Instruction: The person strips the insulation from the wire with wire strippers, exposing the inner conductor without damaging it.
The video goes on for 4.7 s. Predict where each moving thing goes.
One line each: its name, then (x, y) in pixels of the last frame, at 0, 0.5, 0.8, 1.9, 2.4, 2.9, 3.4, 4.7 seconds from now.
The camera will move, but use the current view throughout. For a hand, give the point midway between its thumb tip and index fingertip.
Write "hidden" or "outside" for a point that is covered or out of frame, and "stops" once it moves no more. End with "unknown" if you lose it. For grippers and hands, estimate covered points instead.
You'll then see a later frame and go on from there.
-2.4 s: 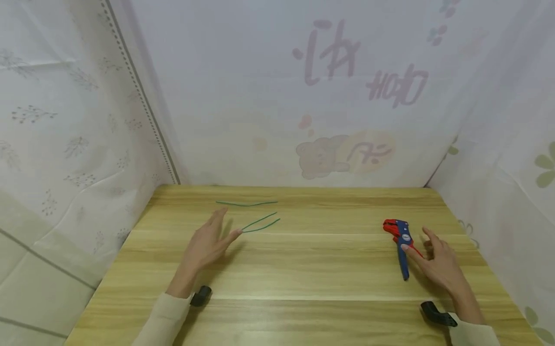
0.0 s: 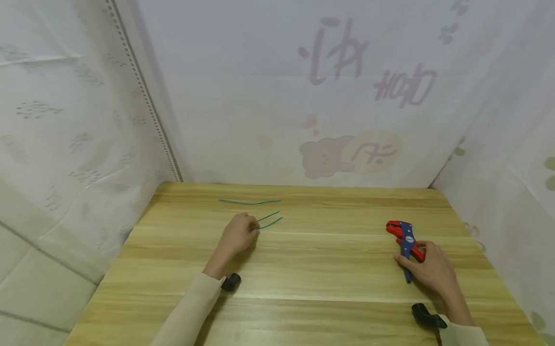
red and blue wire stripper: (408, 244) (408, 248) (408, 249) (414, 245) (410, 244) (403, 241) (398, 237) (380, 227)
short green wire: (262, 228) (262, 230) (263, 232) (263, 230) (265, 228) (266, 224) (267, 219) (274, 213)
left hand: (252, 233) (251, 234) (250, 235) (253, 234) (255, 233) (257, 229) (258, 223) (266, 217)
right hand: (405, 251) (404, 255) (405, 255) (394, 257) (387, 254) (383, 250) (378, 246) (361, 237)

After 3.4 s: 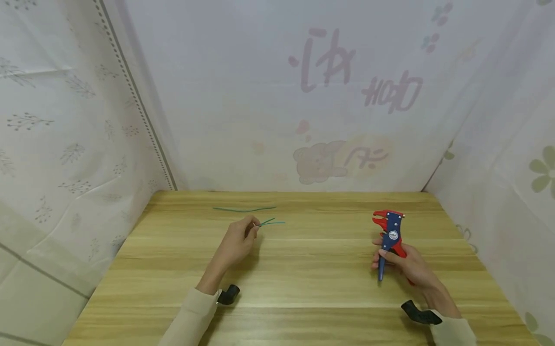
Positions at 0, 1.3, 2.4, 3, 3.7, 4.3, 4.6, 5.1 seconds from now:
red and blue wire stripper: (392, 239) (374, 231) (361, 230) (357, 230) (352, 232) (349, 234) (347, 235) (345, 237)
short green wire: (262, 225) (269, 219) (278, 214) (282, 214) (287, 217) (292, 219) stops
left hand: (253, 229) (261, 224) (272, 219) (275, 218) (281, 221) (284, 224) stops
right hand: (373, 249) (356, 241) (344, 241) (338, 242) (334, 244) (330, 246) stops

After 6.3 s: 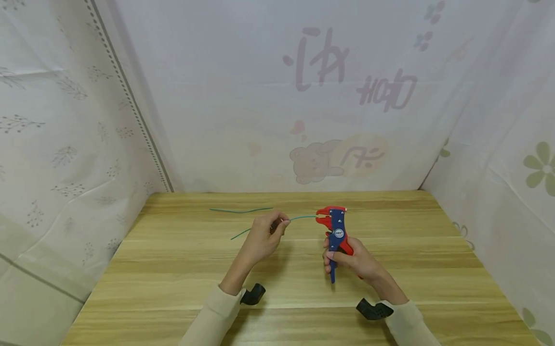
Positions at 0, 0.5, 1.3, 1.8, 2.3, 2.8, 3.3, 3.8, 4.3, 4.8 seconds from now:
red and blue wire stripper: (338, 238) (336, 239) (335, 241) (336, 241) (336, 241) (337, 240) (336, 241) (337, 241) (337, 241) (351, 235)
short green wire: (291, 219) (293, 220) (293, 222) (294, 222) (294, 222) (292, 223) (291, 222) (291, 223) (282, 221) (264, 209)
left hand: (284, 225) (285, 226) (286, 227) (287, 228) (287, 228) (285, 230) (283, 228) (283, 228) (274, 225) (258, 215)
right hand: (320, 252) (318, 252) (318, 255) (319, 255) (318, 254) (317, 253) (317, 255) (319, 254) (321, 254) (333, 245)

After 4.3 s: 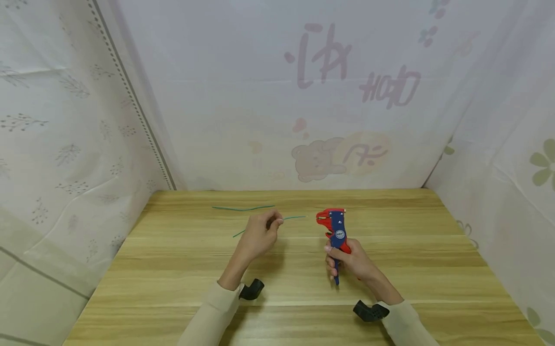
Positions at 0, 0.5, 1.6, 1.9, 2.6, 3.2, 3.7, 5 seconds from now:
red and blue wire stripper: (339, 239) (353, 233) (366, 231) stops
short green wire: (284, 219) (265, 207) (256, 215) (254, 223) (256, 234) (257, 239) stops
short green wire: (240, 233) (240, 233) (240, 233) (240, 233) (240, 233) (240, 233) (258, 224) (256, 226)
left hand: (276, 223) (260, 213) (251, 221) (247, 226) (247, 239) (247, 235) (248, 225) (246, 228)
right hand: (323, 252) (335, 243) (346, 238) stops

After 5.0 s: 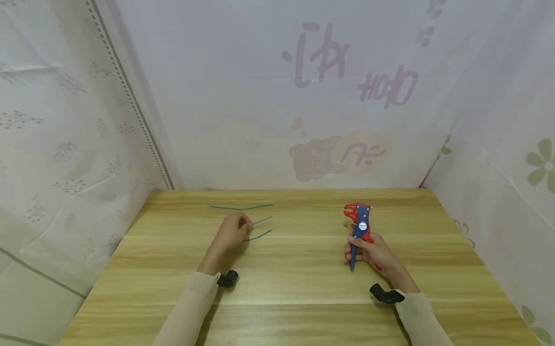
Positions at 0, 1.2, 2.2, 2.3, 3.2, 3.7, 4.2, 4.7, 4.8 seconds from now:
red and blue wire stripper: (362, 231) (352, 232) (342, 235) (342, 235) (335, 238) (331, 240) stops
short green wire: (253, 224) (265, 222) (277, 222) (278, 222) (283, 223) (286, 224) stops
left hand: (244, 227) (257, 225) (269, 226) (271, 226) (275, 227) (277, 228) (280, 230) stops
right hand: (344, 238) (334, 241) (325, 247) (324, 247) (318, 251) (315, 254) (315, 256) stops

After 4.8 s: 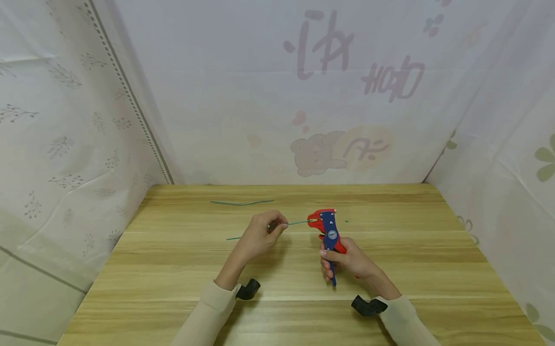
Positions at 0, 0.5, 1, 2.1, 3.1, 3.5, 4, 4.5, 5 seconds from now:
red and blue wire stripper: (331, 239) (332, 240) (334, 237) (344, 231) (351, 229) stops
short green wire: (290, 224) (291, 223) (289, 223) (274, 216) (261, 217) (259, 218) (255, 221) stops
left hand: (281, 228) (282, 228) (279, 226) (265, 220) (253, 221) (251, 222) (247, 223) (244, 227) (243, 229)
right hand: (316, 256) (316, 256) (316, 252) (325, 243) (332, 240) stops

